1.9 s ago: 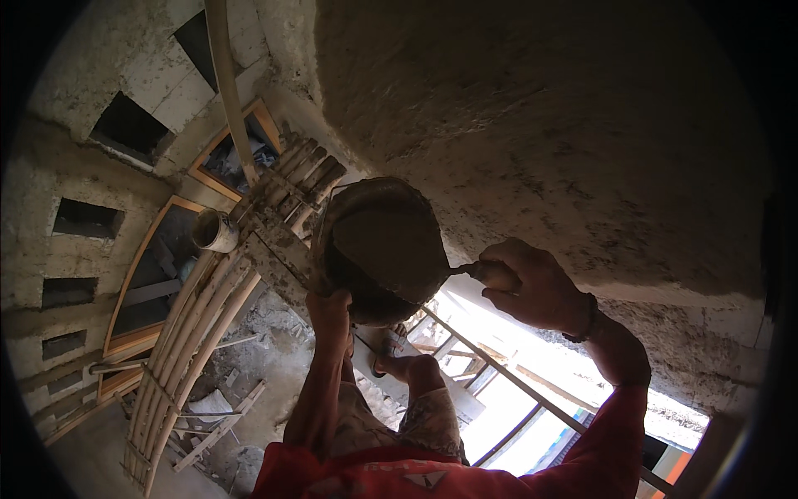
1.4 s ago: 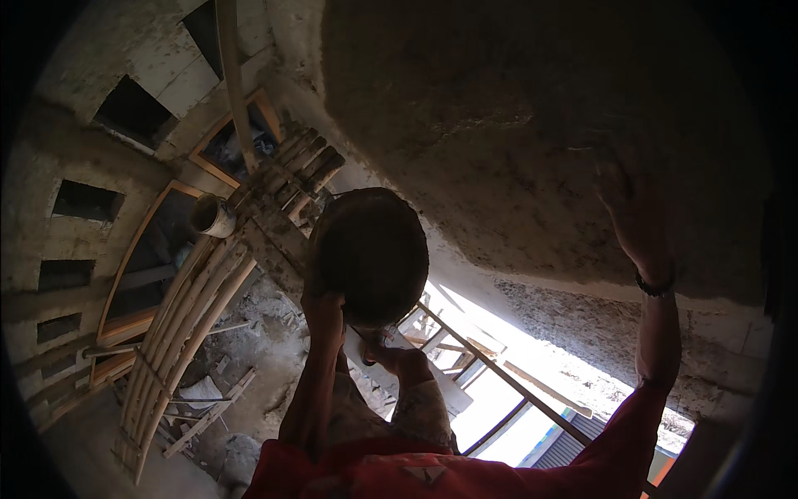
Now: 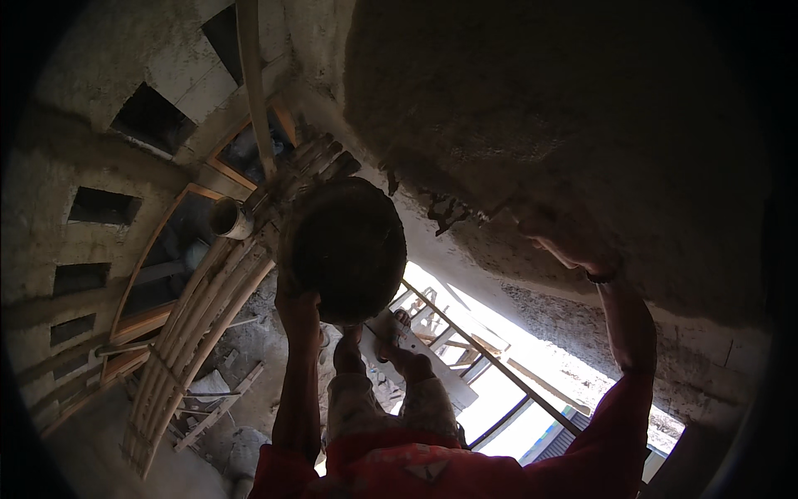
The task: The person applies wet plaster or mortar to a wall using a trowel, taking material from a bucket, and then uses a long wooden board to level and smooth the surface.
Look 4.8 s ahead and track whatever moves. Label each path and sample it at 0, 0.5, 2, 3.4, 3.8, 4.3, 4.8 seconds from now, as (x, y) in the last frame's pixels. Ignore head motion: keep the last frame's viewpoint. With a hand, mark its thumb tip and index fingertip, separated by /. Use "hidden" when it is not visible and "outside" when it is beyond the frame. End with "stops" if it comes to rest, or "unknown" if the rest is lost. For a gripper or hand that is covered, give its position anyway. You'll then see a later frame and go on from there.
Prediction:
dark mortar bucket: (345, 249) (384, 254) (331, 240) (244, 223) (275, 242) (321, 182) (242, 141)
wooden-handled trowel: (454, 205) (443, 228) (558, 111) (305, 121) (430, 24) (356, 199) (253, 76)
left hand: (317, 294)/(302, 260) (355, 294)/(343, 250) (298, 286)/(278, 245) (225, 275)/(209, 242) (255, 289)/(239, 258) (287, 233)/(273, 189) (207, 181)/(206, 154)
right hand: (539, 223)/(539, 204) (494, 253)/(479, 236) (575, 139)/(570, 104) (361, 101)/(360, 81) (440, 49)/(442, 28) (393, 212)/(389, 200) (364, 60)/(344, 18)

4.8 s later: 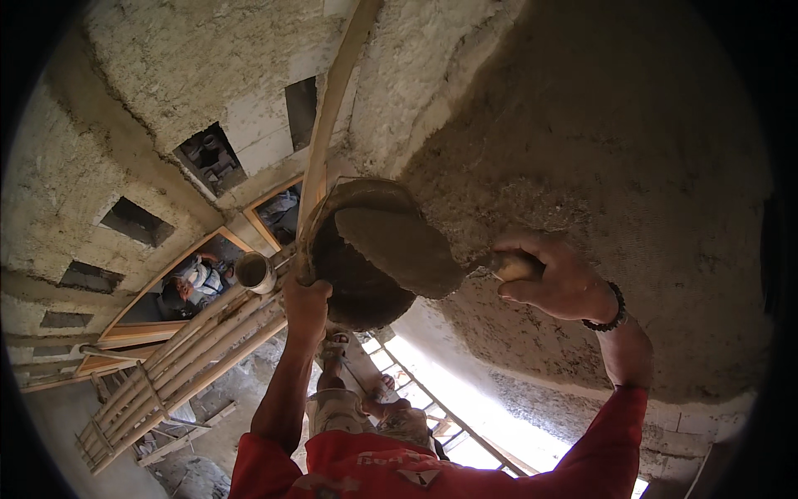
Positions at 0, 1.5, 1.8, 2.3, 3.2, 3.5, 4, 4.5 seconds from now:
dark mortar bucket: (360, 262) (368, 233) (367, 223) (404, 228) (411, 210) (357, 203) (413, 216) (471, 184)
wooden-handled trowel: (426, 257) (442, 212) (503, 147) (501, 210) (521, 161) (572, 42) (541, 178) (468, 219)
left hand: (325, 286)/(324, 261) (328, 251)/(329, 219) (315, 255)/(316, 219) (358, 247)/(357, 218) (352, 227)/(357, 195) (305, 237)/(306, 194) (359, 233)/(361, 195) (410, 196)/(412, 152)
right hand: (504, 289)/(495, 248) (522, 256)/(515, 203) (579, 172)/(566, 146) (548, 228)/(543, 208) (601, 218)/(599, 167) (663, 73)/(648, 63) (600, 200)/(593, 177) (514, 254)/(509, 222)

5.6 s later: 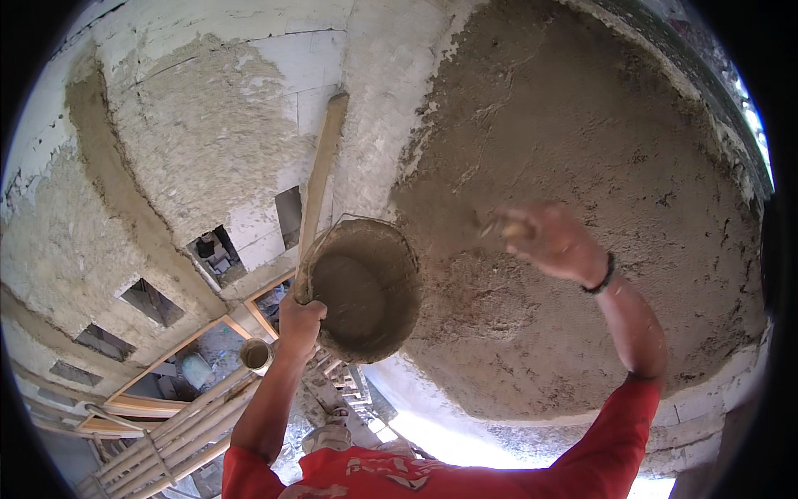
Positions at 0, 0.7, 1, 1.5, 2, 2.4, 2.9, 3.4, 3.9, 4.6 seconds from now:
dark mortar bucket: (359, 289) (404, 276) (372, 279) (327, 290) (406, 332) (470, 361) (421, 339) (361, 336) (441, 351) (446, 355)
wooden-handled trowel: (459, 226) (420, 294) (428, 228) (582, 23) (463, 336) (470, 371) (461, 343) (590, 230) (468, 340) (482, 358)
left hand: (322, 309)/(322, 283) (364, 295)/(363, 271) (325, 294)/(326, 269) (288, 316)/(287, 291) (372, 351)/(370, 322) (436, 374)/(435, 346) (385, 360)/(382, 332) (323, 360)/(321, 331) (407, 364)/(405, 335) (406, 373)/(406, 346)
right hand: (508, 235)/(501, 216) (463, 311)/(455, 287) (501, 238)/(497, 209) (606, 51)/(614, 43) (500, 347)/(494, 337) (488, 387)/(483, 377) (504, 364)/(502, 343) (589, 250)/(588, 240) (496, 360)/(488, 349) (522, 381)/(523, 356)

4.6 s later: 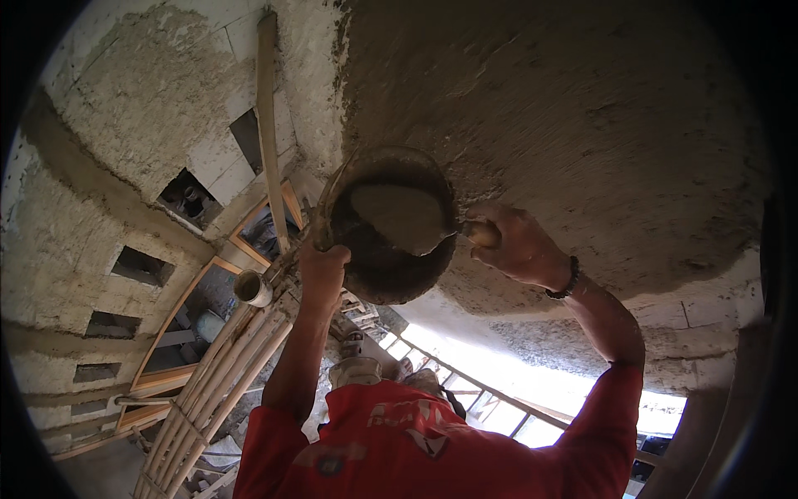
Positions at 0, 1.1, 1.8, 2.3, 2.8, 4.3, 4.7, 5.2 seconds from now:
dark mortar bucket: (387, 227) (442, 237) (402, 230) (401, 243) (483, 270) (447, 289) (527, 304) (536, 299)
wooden-handled trowel: (421, 222) (465, 244) (473, 218) (650, 82) (514, 243) (705, 150) (559, 286) (532, 298)
left hand: (344, 252)/(342, 223) (403, 252)/(396, 220) (356, 258)/(345, 220) (366, 277)/(352, 237) (447, 288)/(436, 245) (407, 323)/(397, 286) (493, 324)/(486, 282) (495, 314)/(490, 281)
right hand: (476, 248)/(472, 217) (483, 257)/(476, 248) (551, 249)/(545, 205) (672, 118)/(668, 106) (538, 262)/(534, 253) (710, 192)/(712, 162) (576, 300)/(574, 292) (551, 324)/(549, 306)

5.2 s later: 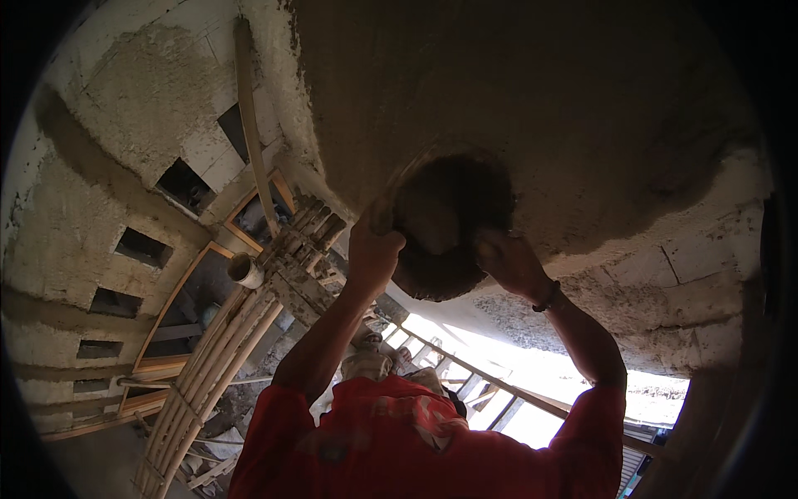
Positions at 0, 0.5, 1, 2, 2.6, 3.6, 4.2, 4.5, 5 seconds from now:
dark mortar bucket: (446, 225) (343, 214) (371, 226) (414, 208) (384, 218) (438, 280) (411, 272) (394, 271) (371, 269)
wooden-handled trowel: (454, 231) (419, 174) (506, 167) (440, 206) (630, 37) (463, 298) (433, 292) (402, 281) (394, 262)
left hand: (398, 238)/(394, 207) (304, 248)/(297, 219) (337, 257)/(325, 222) (365, 239)/(358, 203) (340, 264)/(326, 223) (410, 300)/(401, 270) (390, 294)/(379, 262) (373, 296)/(363, 273) (351, 292)/(341, 274)
right hand: (478, 259)/(477, 241) (516, 195)/(507, 160) (533, 196)/(529, 177) (478, 244)/(477, 214) (662, 67)/(646, 45) (484, 307)/(474, 297) (438, 300)/(441, 297) (415, 295)/(414, 286) (427, 285)/(422, 263)

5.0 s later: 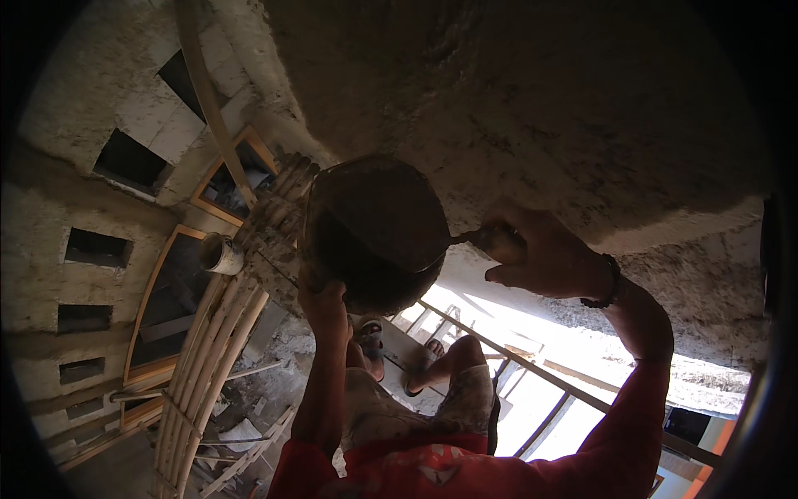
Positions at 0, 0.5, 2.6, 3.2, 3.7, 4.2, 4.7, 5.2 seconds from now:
dark mortar bucket: (372, 241) (373, 258) (384, 248) (366, 256) (383, 251) (396, 247) (397, 239) (403, 241)
wooden-handled trowel: (416, 227) (604, 153) (409, 248) (456, 205) (424, 259) (411, 243) (405, 237) (400, 232)
left hand: (338, 286)/(319, 254) (347, 297)/(327, 270) (358, 260)/(350, 238) (340, 273)/(330, 254) (360, 265)/(351, 243) (368, 258)/(365, 238) (372, 250)/(367, 228) (380, 255)/(373, 231)
right hand: (492, 274)/(479, 225) (593, 166)/(598, 138) (430, 268)/(427, 248) (472, 223)/(481, 200) (441, 268)/(437, 259) (434, 260)/(427, 249) (427, 252)/(422, 243) (420, 250)/(413, 236)

